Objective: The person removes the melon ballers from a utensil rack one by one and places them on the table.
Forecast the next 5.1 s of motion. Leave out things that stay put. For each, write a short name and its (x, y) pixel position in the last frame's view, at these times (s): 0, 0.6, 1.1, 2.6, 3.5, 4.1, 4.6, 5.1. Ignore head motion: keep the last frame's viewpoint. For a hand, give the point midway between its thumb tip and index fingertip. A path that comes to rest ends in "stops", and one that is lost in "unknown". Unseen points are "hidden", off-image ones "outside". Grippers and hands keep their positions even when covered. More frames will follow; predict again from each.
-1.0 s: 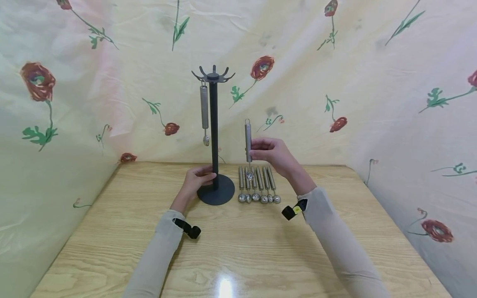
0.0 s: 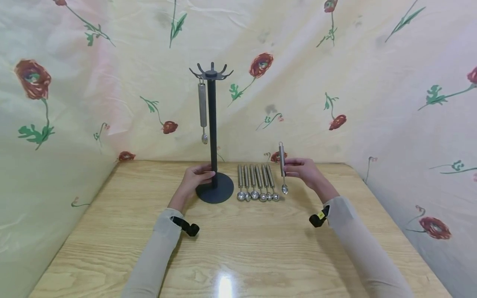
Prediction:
steel melon baller: (282, 168) (283, 177) (280, 180) stops
right hand: (291, 165) (292, 174) (288, 176) (284, 178) (286, 178) (288, 176) (283, 166) (261, 141)

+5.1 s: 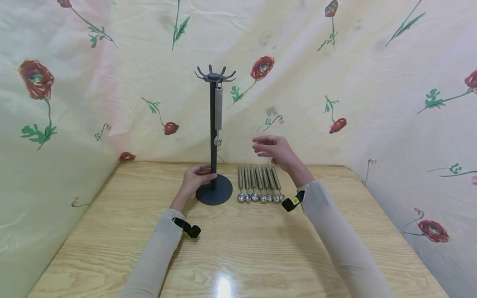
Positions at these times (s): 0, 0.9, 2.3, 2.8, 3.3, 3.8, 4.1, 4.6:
steel melon baller: (218, 116) (222, 115) (221, 117) (222, 117) (220, 114) (226, 127) (238, 138) (259, 154)
right hand: (261, 143) (230, 113) (228, 114) (230, 115) (229, 112) (234, 126) (245, 137) (266, 153)

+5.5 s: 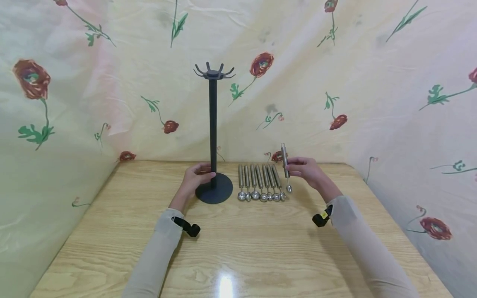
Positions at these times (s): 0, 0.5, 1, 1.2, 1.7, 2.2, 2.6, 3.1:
steel melon baller: (286, 168) (290, 175) (289, 178) (288, 179) (286, 180) stops
right hand: (293, 164) (298, 171) (296, 174) (295, 175) (293, 175) stops

